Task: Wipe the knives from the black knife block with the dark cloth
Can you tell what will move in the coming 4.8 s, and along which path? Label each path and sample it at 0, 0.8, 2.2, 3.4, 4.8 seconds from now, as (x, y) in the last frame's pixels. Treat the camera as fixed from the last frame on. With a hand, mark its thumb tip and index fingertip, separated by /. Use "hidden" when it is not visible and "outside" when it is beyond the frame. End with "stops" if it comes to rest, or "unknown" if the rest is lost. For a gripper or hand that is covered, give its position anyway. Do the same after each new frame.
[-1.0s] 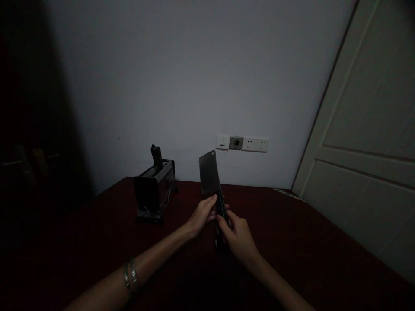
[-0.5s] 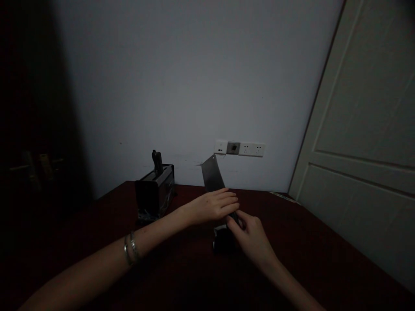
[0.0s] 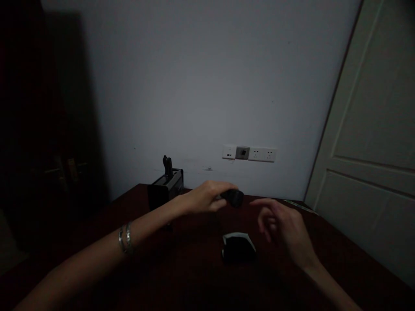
cleaver with black handle and hole in blade: (227, 196) (149, 133) (156, 151) (158, 155) (159, 164)
left hand: (227, 201)/(239, 193) (153, 103)/(153, 97) (161, 131)/(162, 129) (163, 136)/(164, 133) (164, 164)/(165, 162)
right hand: (265, 202)/(251, 209) (192, 225)/(190, 231) (188, 242)/(186, 240) (188, 243)/(186, 241) (188, 246)/(186, 242)

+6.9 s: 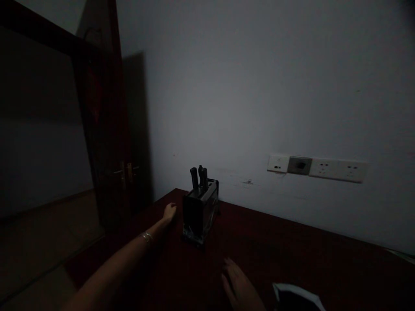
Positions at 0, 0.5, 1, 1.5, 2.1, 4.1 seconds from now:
wide steel cleaver with riveted black handle: (205, 179) (205, 179) (205, 178) (205, 178) (205, 172) (281, 206)
right hand: (224, 278)/(221, 268) (219, 212)/(218, 205) (201, 183)/(205, 176) (201, 183)/(203, 179) (201, 172)/(203, 169) (287, 196)/(292, 185)

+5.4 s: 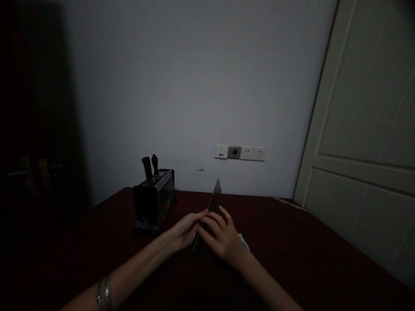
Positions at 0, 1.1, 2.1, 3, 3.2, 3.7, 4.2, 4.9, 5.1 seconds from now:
wide steel cleaver with riveted black handle: (211, 209) (202, 213) (207, 225) (208, 224) (210, 213) (211, 214) (206, 224) (209, 214) (209, 227)
dark cloth with light edge: (243, 242) (230, 251) (212, 190) (205, 207) (199, 225) (200, 228) (206, 203) (195, 229) (207, 199)
left hand: (208, 212)/(211, 218) (195, 218)/(195, 225) (198, 231)/(200, 244) (197, 231)/(200, 247) (196, 232)/(199, 246) (198, 235)/(201, 247) (197, 228)/(200, 243) (196, 233)/(200, 245) (199, 231)/(201, 248)
right hand: (205, 233)/(197, 228) (239, 266)/(229, 250) (218, 192)/(211, 185) (208, 212)/(203, 205) (206, 228)/(198, 225) (206, 231)/(198, 226) (211, 207)/(206, 202) (204, 232)/(194, 227) (214, 203)/(206, 198)

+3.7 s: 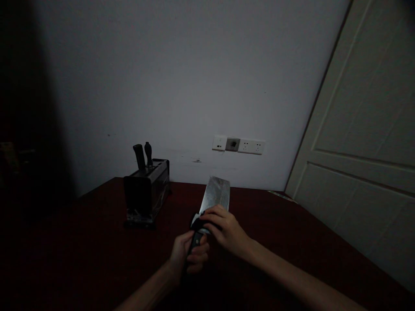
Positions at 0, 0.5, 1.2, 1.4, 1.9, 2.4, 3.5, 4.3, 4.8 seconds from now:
wide steel cleaver with riveted black handle: (211, 207) (206, 218) (209, 208) (209, 221) (214, 208) (210, 219) (212, 221) (216, 210) (212, 211)
dark cloth with light edge: (200, 224) (207, 196) (196, 225) (209, 192) (202, 225) (210, 215) (223, 186) (202, 227) (198, 230)
left hand: (197, 230)/(201, 242) (196, 223)/(199, 238) (195, 228)/(200, 240) (198, 226)/(201, 244) (199, 231)/(202, 248) (199, 228)/(201, 247) (200, 229)/(203, 249) (199, 233)/(203, 251) (196, 231)/(200, 246)
right hand: (206, 225)/(198, 221) (211, 200)/(206, 195) (204, 227)/(193, 222) (214, 196)/(206, 191) (210, 226)/(199, 220) (218, 219)/(209, 213) (227, 190)/(221, 184) (211, 233)/(200, 225) (210, 232)/(198, 226)

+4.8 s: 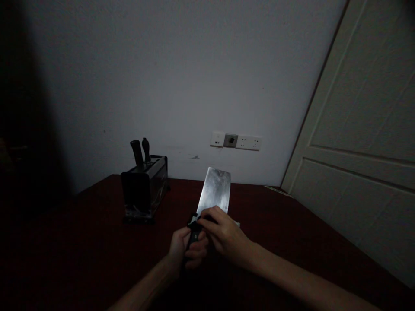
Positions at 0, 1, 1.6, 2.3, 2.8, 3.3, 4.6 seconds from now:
wide steel cleaver with riveted black handle: (210, 204) (207, 212) (211, 219) (209, 219) (205, 200) (208, 215) (204, 212)
dark cloth with light edge: (197, 222) (217, 206) (215, 194) (210, 189) (193, 219) (209, 172) (208, 192)
right hand: (208, 224)/(196, 219) (228, 210)/(216, 205) (221, 200)/(213, 193) (215, 194)/(209, 188) (202, 222)/(191, 218) (211, 177)/(207, 172) (214, 199)/(207, 193)

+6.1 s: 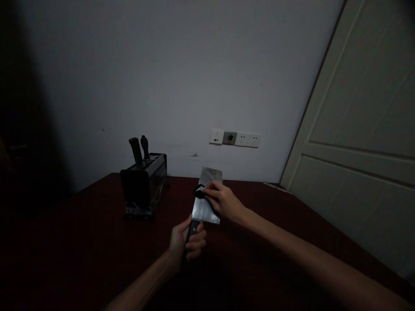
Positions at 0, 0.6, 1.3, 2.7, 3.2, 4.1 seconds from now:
wide steel cleaver with riveted black handle: (204, 210) (205, 209) (194, 195) (201, 181) (204, 183) (216, 191)
dark cloth with light edge: (202, 193) (208, 176) (222, 208) (233, 236) (233, 236) (210, 221)
left hand: (195, 217)/(198, 231) (195, 216)/(197, 231) (184, 205)/(186, 218) (207, 200)/(208, 200) (207, 203)/(215, 201) (214, 223)/(219, 222)
right hand: (207, 198)/(199, 196) (210, 181)/(205, 178) (223, 209)/(221, 201) (208, 199)/(195, 199) (211, 202)/(201, 215) (228, 205)/(224, 227)

